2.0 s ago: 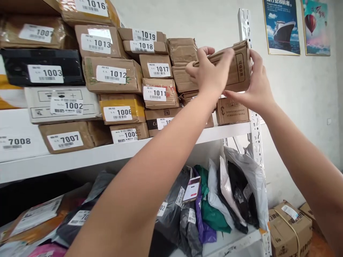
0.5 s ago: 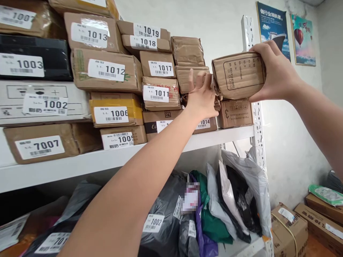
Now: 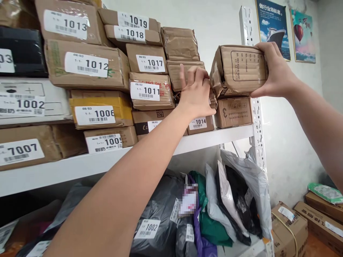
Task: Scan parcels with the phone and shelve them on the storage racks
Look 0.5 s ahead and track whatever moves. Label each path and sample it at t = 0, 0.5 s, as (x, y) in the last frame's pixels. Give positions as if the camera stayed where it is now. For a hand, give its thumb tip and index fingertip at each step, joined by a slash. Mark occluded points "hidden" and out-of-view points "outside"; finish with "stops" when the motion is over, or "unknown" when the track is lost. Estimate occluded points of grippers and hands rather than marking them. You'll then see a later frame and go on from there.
brown cardboard box with printed symbols: (240, 71) (230, 80)
right hand: (250, 96)/(248, 49) (237, 103)/(232, 66)

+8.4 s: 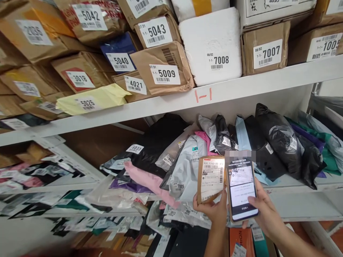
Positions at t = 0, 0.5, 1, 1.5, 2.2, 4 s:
smartphone: (242, 188) (246, 182) (249, 183) (248, 181) (247, 178) (304, 121)
small brown parcel with white shipping label: (211, 180) (204, 184) (209, 181) (209, 180) (211, 177) outside
left hand: (221, 189)/(198, 195) (215, 191)/(190, 203) (218, 189)/(194, 198) (219, 187)/(195, 197) (219, 186)/(196, 194) unknown
right hand: (243, 194)/(242, 173) (250, 202)/(249, 170) (251, 203)/(254, 170) (251, 204)/(251, 168) (251, 196)/(250, 167) outside

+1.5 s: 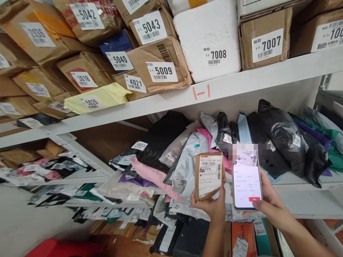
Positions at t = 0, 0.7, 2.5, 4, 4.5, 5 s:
smartphone: (247, 178) (246, 176) (307, 117) (270, 127) (247, 131) (247, 129)
small brown parcel with white shipping label: (209, 176) (211, 173) outside hidden hidden hidden
right hand: (249, 201)/(251, 166) (250, 194)/(250, 164) outside unknown

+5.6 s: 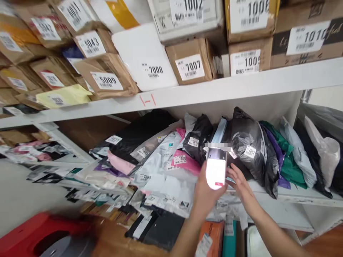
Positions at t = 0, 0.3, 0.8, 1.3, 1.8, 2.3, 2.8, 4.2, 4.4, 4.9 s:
smartphone: (216, 168) (228, 200) (237, 205) (232, 205) (233, 205) (234, 204) (234, 204) outside outside outside
small dark gray mailer bag: (271, 168) (271, 168) (271, 168) (271, 168) (271, 168) (271, 168) (271, 168) (278, 156) (272, 162) (276, 171)
green mailer bag: (286, 156) (286, 156) (286, 156) (286, 156) (286, 156) (286, 156) (286, 156) (286, 156) (286, 156) (290, 144)
left hand: (226, 182)/(214, 161) (221, 208)/(224, 191) (230, 213)/(236, 197) (225, 211)/(230, 196) (229, 223)/(231, 195) (229, 231)/(231, 194) (226, 218)/(232, 193) (292, 169)/(290, 162) (271, 161)/(267, 160) (282, 150)/(282, 145)
right hand: (234, 180)/(230, 166) (230, 211)/(232, 189) (237, 205)/(239, 196) (240, 211)/(232, 200) (241, 217)/(232, 197) (242, 212)/(233, 195) (239, 206)/(235, 197) outside outside outside/(337, 207)

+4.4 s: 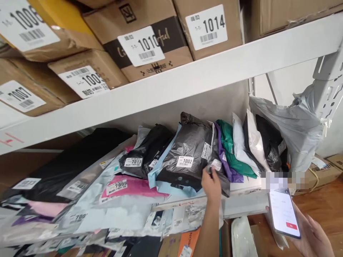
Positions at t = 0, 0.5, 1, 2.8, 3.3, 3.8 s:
smartphone: (284, 208) (283, 208) (298, 211) (280, 186) (273, 182) (270, 174)
small dark gray mailer bag: (219, 168) (221, 177) stops
green mailer bag: (232, 150) (232, 146) (232, 139) stops
light gray mailer bag: (242, 145) (242, 145) (247, 142) hidden hidden (242, 137)
left hand: (215, 168)/(215, 166) (224, 154)/(226, 148) (243, 142)/(244, 144) unknown
right hand: (303, 208)/(283, 200) (314, 207)/(278, 196) (339, 218)/(293, 199) (310, 207)/(272, 176) (295, 183)/(262, 171) (277, 187)/(263, 170)

